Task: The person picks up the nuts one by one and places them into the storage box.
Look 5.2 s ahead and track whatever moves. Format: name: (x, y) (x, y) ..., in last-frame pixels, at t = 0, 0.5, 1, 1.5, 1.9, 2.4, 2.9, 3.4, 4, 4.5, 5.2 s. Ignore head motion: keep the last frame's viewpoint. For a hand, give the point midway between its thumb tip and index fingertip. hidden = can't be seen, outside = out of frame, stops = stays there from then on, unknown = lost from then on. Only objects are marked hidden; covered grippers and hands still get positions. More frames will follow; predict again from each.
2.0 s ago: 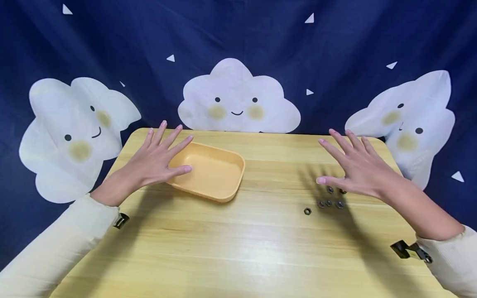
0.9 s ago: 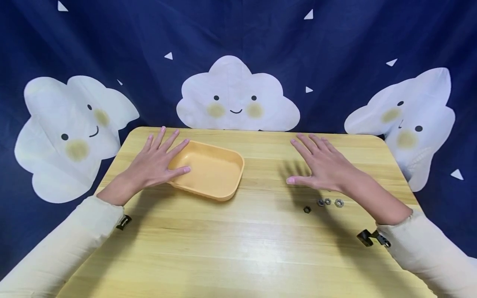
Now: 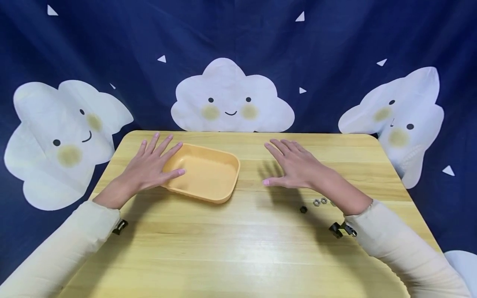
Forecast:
right hand: (264, 163) (254, 165) (246, 168) (240, 168) (236, 170) (233, 172) (230, 174) (231, 170) (235, 174) stops

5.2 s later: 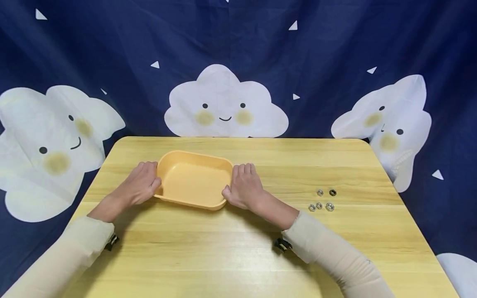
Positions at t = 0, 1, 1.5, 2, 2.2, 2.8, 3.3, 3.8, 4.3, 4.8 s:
orange plastic storage box: (194, 180) (199, 181) (204, 182) (210, 182) (212, 183) (220, 183) (226, 183) (233, 183) (241, 182) (244, 182)
left hand: (154, 177) (157, 179) (163, 182) (169, 183) (170, 184) (178, 187) (185, 188) (192, 187) (200, 188) (204, 188)
right hand: (232, 181) (237, 182) (242, 179) (248, 181) (250, 181) (257, 179) (264, 176) (270, 175) (278, 175) (283, 178)

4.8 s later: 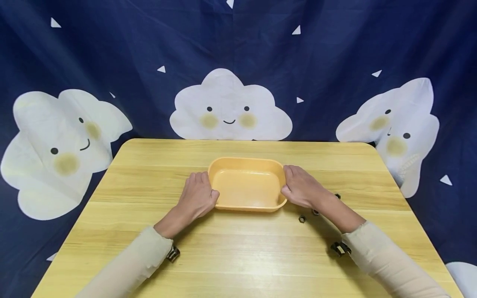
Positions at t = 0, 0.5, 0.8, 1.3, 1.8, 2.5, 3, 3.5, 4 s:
right hand: (286, 181) (285, 177) (286, 177) (285, 176) (283, 176) (283, 183) (286, 187) (291, 196) (295, 212)

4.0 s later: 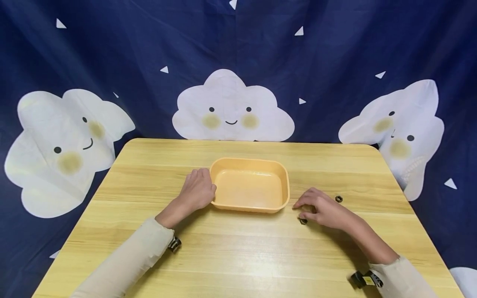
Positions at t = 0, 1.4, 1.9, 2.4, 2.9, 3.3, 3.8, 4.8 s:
dark metal hex nut: (303, 221) (300, 216) (300, 213) (302, 205) (303, 198) (300, 191) (291, 184) (260, 175)
right hand: (296, 214) (299, 219) (300, 215) (302, 208) (303, 200) (300, 194) (291, 187) (260, 177)

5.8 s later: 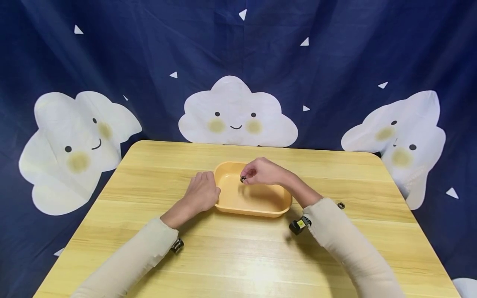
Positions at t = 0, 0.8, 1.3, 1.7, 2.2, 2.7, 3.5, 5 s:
dark metal hex nut: (243, 179) (236, 187) stops
right hand: (243, 182) (236, 189) (236, 190) (240, 190) (239, 185) (253, 183) (289, 181) (339, 207)

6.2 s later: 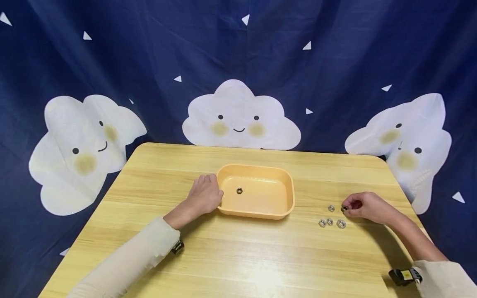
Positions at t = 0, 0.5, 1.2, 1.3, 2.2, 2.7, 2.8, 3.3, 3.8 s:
dark metal hex nut: (344, 208) (344, 205) (341, 194) (340, 193) (323, 178) (314, 173) (313, 172) (302, 169) (289, 168)
right hand: (344, 213) (344, 209) (341, 196) (340, 195) (323, 181) (314, 175) (313, 174) (302, 171) (289, 169)

